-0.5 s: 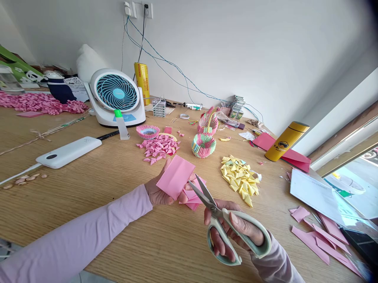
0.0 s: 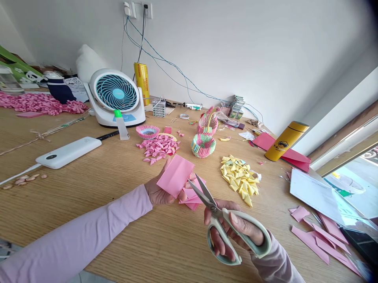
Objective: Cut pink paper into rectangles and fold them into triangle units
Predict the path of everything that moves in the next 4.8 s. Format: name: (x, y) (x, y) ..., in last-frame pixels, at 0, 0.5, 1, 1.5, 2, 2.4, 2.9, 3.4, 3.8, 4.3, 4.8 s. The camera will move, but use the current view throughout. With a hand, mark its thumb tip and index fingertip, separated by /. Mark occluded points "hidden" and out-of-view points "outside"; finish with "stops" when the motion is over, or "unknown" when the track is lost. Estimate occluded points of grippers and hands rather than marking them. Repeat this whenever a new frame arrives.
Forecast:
white-handled scissors: (224, 221) (223, 220) (225, 214) (220, 214) (221, 218) (217, 217) (221, 212) (221, 194) (223, 196) (222, 195) (221, 201)
pink paper piece: (175, 176) (176, 177) (184, 189) (187, 187) (187, 188) (188, 192) (187, 201) (195, 202) (200, 179) (197, 186) (192, 178)
left hand: (173, 162)/(184, 176) (175, 161)/(184, 177) (177, 169)/(201, 201) (191, 193)/(200, 200) (192, 194)/(195, 214) (197, 202)/(193, 224) (196, 206)/(188, 222) (202, 207)/(201, 203) (199, 173)/(202, 177) (198, 176)/(201, 180) (191, 169)/(191, 172)
right hand: (228, 212)/(204, 221) (226, 212)/(204, 218) (232, 205)/(203, 208) (223, 209)/(201, 209) (220, 213)/(207, 217) (216, 216)/(205, 209) (220, 205)/(210, 198) (205, 195)/(212, 183) (203, 194)/(216, 183) (206, 190)/(213, 183) (216, 197)/(210, 195)

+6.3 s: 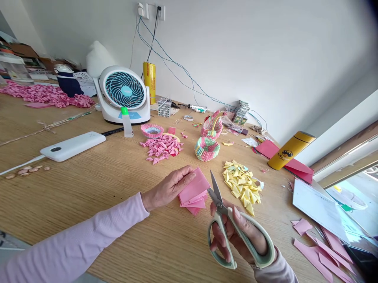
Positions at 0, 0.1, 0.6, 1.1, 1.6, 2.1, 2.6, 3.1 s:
white-handled scissors: (227, 219) (228, 219) (228, 220) (224, 221) (248, 199) (228, 196) (196, 192) (172, 189)
pink paper piece: (194, 186) (194, 186) (195, 189) (197, 195) (190, 182) (193, 189) hidden hidden
left hand: (196, 174)/(191, 184) (196, 175)/(191, 185) (197, 178)/(191, 188) (199, 183)/(195, 192) (195, 173)/(192, 178) (188, 176)/(185, 167) (203, 196)/(210, 188) (155, 219)/(167, 203)
right hand: (231, 207)/(216, 215) (229, 207)/(216, 215) (228, 206)/(216, 216) (223, 209)/(211, 217) (249, 189)/(238, 190) (217, 202)/(225, 189) (201, 203)/(197, 186) (179, 200)/(169, 183)

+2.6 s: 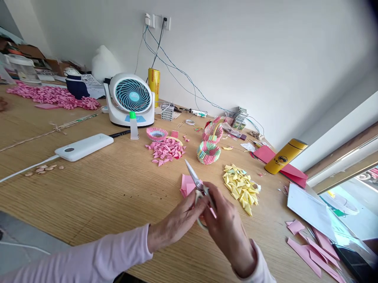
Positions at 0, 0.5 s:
white-handled scissors: (201, 191) (178, 188)
left hand: (208, 195)/(214, 188) (165, 214)/(175, 201)
right hand: (205, 201)/(202, 186) (185, 199)/(176, 183)

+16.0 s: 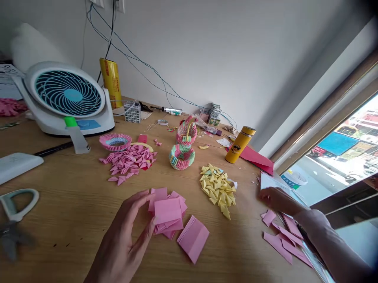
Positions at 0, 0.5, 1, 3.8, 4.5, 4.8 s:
pink paper piece: (168, 211) (168, 211) (168, 211) (168, 211) (172, 223) (177, 221)
creased pink paper stack: (193, 238) (193, 238) (193, 238) (193, 238) (196, 232) (202, 227)
left hand: (153, 217)/(152, 196) (174, 210)/(172, 188) (167, 217)/(165, 196) (141, 201)/(148, 189) (172, 214)/(171, 197) (177, 211)/(181, 194)
right hand: (262, 196)/(258, 200) (230, 179)/(231, 177) (279, 199)/(276, 199) unknown

